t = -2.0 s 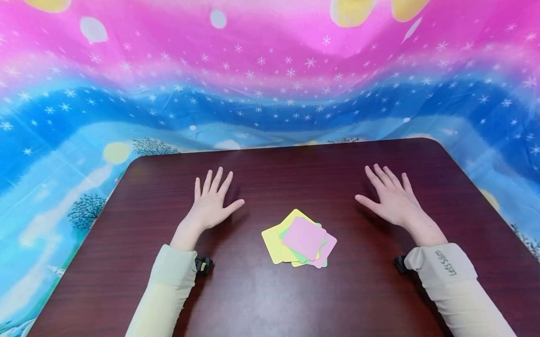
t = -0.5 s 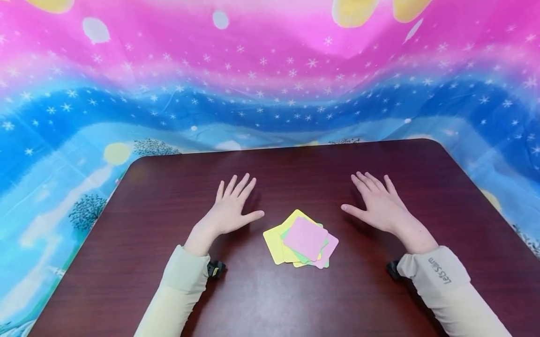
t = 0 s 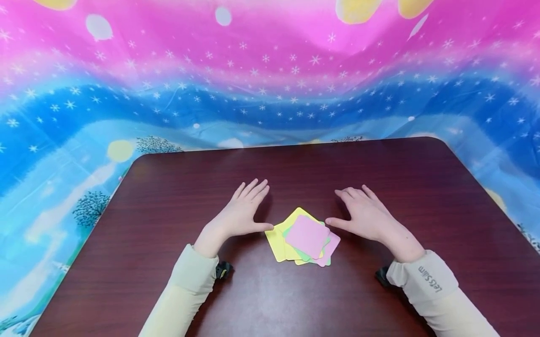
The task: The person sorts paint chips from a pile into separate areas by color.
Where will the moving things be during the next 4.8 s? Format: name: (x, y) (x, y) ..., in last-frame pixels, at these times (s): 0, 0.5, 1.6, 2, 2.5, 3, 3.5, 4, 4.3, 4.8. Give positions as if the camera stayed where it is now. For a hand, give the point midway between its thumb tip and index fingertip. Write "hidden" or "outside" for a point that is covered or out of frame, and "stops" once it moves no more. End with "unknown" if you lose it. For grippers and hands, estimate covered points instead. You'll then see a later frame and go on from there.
pink paint chip: (308, 237) (308, 237) (308, 237) (310, 234) (307, 230) (301, 209) (295, 195) (292, 187) (290, 183) (290, 179)
left hand: (274, 207) (287, 221) (303, 236) (304, 235) (302, 230) (295, 211) (290, 196) (286, 187) (285, 184) (285, 181)
right hand: (335, 208) (323, 225) (319, 242) (321, 237) (318, 231) (312, 210) (307, 194) (302, 185) (300, 182) (300, 180)

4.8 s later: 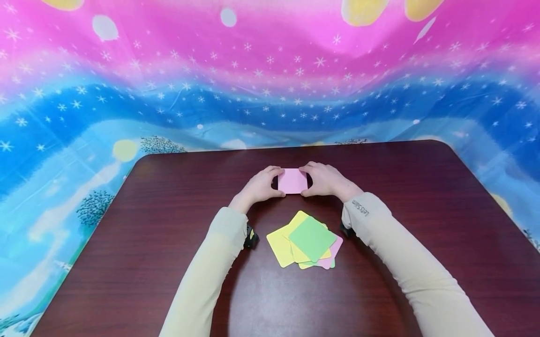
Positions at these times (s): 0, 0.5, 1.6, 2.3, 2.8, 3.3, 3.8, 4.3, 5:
left hand: (287, 182) (288, 184) (288, 182) (286, 186) (294, 195) (301, 211) (307, 223) (310, 233) (311, 235)
right hand: (303, 181) (301, 182) (303, 179) (307, 183) (311, 191) (317, 203) (321, 217) (325, 239) (324, 248)

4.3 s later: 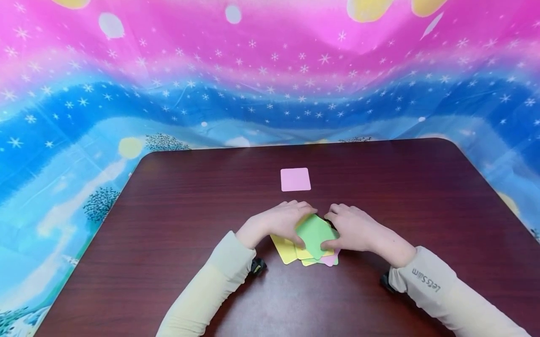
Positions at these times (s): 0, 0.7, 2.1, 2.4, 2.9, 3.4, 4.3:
green paint chip: (316, 236) (316, 236) (315, 232) (313, 230) (304, 220) (292, 212) (271, 197)
left hand: (314, 230) (314, 233) (315, 231) (313, 230) (303, 222) (291, 213) (272, 196)
right hand: (329, 237) (327, 246) (326, 240) (325, 238) (317, 227) (303, 215) (283, 197)

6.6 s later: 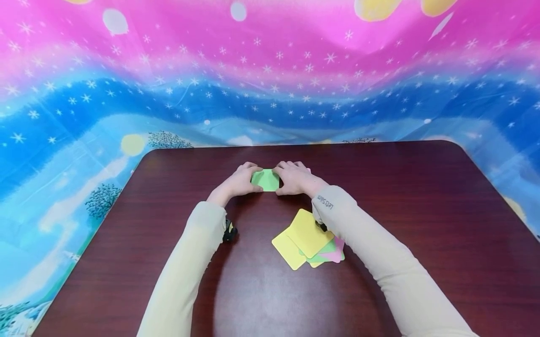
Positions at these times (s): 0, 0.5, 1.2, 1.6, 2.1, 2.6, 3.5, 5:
yellow paint chip: (309, 233) (309, 233) (309, 233) (309, 233) (309, 233) (311, 234) (311, 231) (322, 202)
left hand: (265, 180) (271, 184) (282, 197) (289, 206) (299, 222) (301, 230) (304, 229) (317, 205)
right hand: (277, 182) (286, 187) (303, 202) (313, 212) (318, 225) (320, 228) (319, 227) (332, 203)

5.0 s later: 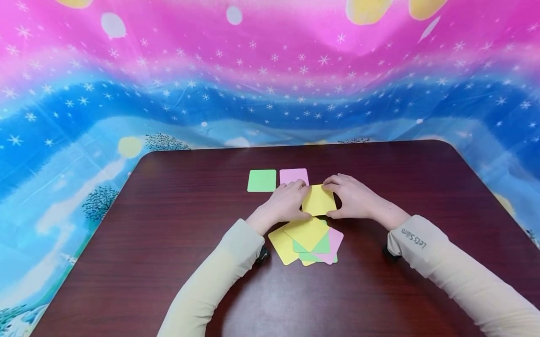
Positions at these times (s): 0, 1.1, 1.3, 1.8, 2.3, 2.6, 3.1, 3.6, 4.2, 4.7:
yellow paint chip: (318, 200) (327, 185) (327, 182) stops
left hand: (314, 204) (321, 188) (322, 186) (322, 183) (323, 182) (323, 182) (325, 182) (320, 183) (312, 188) (308, 199)
right hand: (328, 202) (336, 187) (336, 185) (336, 180) (337, 181) (336, 181) (335, 182) (337, 187) (334, 194) (325, 207)

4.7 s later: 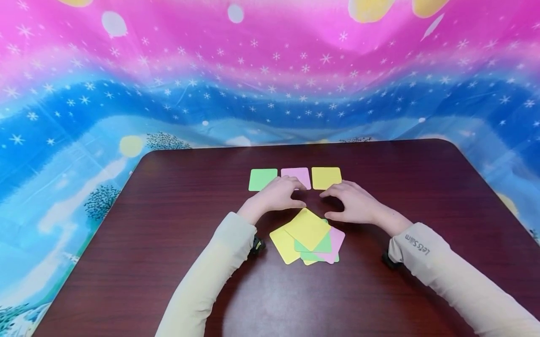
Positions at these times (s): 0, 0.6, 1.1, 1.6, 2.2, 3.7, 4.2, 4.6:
yellow paint chip: (307, 229) (307, 229) (309, 230) (312, 227) (315, 220) (327, 186) (328, 179) (328, 177)
left hand: (309, 198) (307, 218) (304, 228) (307, 227) (312, 219) (323, 187) (324, 182) (325, 180)
right hand: (326, 207) (323, 221) (321, 228) (320, 234) (325, 226) (338, 187) (337, 181) (336, 179)

